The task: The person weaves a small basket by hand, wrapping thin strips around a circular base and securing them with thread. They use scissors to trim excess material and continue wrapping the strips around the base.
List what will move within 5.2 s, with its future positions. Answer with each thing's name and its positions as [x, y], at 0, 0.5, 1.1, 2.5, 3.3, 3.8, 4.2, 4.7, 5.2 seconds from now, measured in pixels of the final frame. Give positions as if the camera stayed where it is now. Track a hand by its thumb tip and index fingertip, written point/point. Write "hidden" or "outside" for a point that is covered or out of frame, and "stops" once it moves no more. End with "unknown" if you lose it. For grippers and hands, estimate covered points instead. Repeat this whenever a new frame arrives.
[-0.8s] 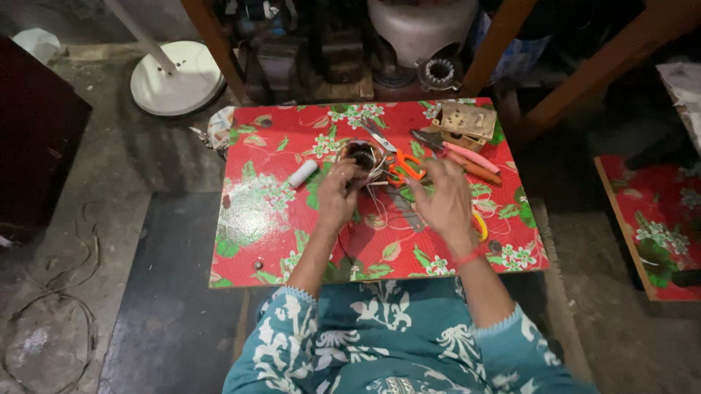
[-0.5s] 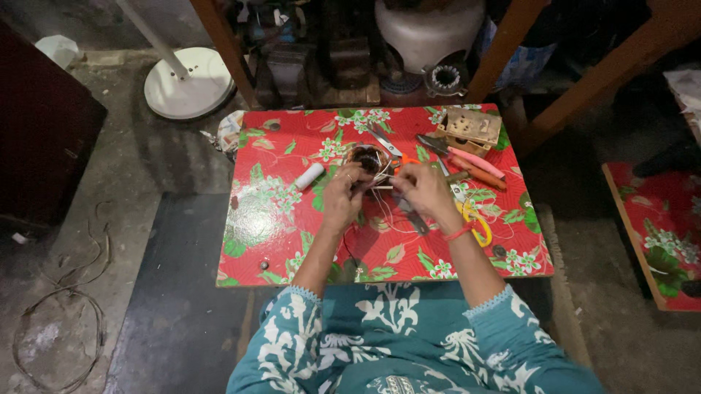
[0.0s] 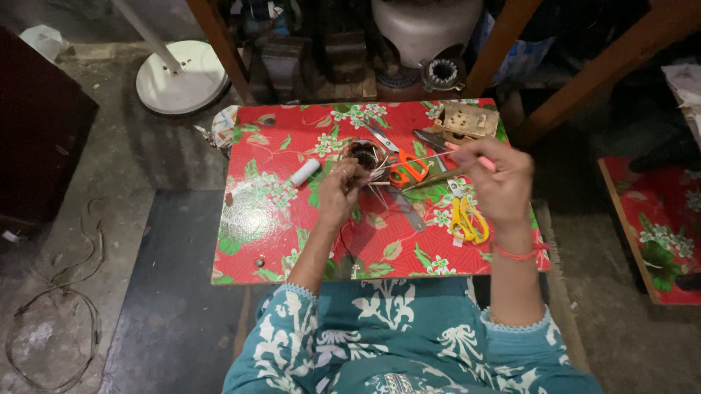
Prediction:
white binding thread: [422, 159] [425, 181] [377, 201] [378, 206] [381, 173] [388, 171] [422, 167] [448, 170] [385, 187]
right hand: [456, 155]/[456, 153] [460, 168]/[482, 152] [361, 236]/[366, 221] [373, 239]/[369, 227] [387, 175]/[390, 169] [404, 173]/[406, 173] [466, 166]/[468, 167] [518, 173]/[521, 176] [384, 198]/[392, 190]

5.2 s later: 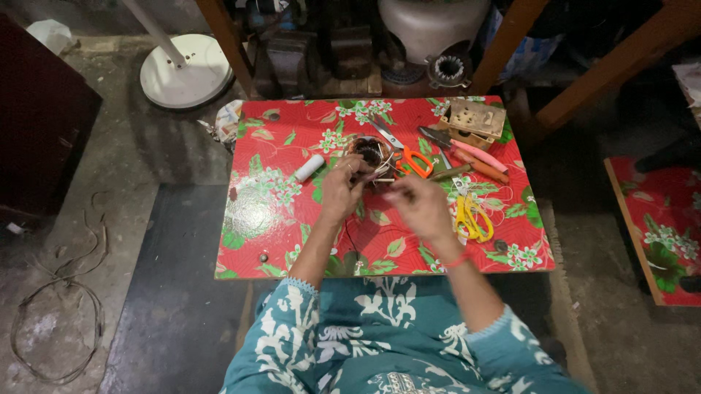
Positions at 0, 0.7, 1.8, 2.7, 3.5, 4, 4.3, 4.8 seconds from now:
white binding thread: [388, 184] [375, 172] [377, 170] [380, 155] [371, 159] [383, 179] [374, 172] [379, 187]
right hand: [387, 195]/[395, 187] [378, 184]/[380, 167] [383, 179]/[380, 171] [383, 164]/[388, 162] [376, 158]/[376, 171] [387, 185]/[394, 186] [382, 178]/[388, 182] [381, 202]/[387, 206]

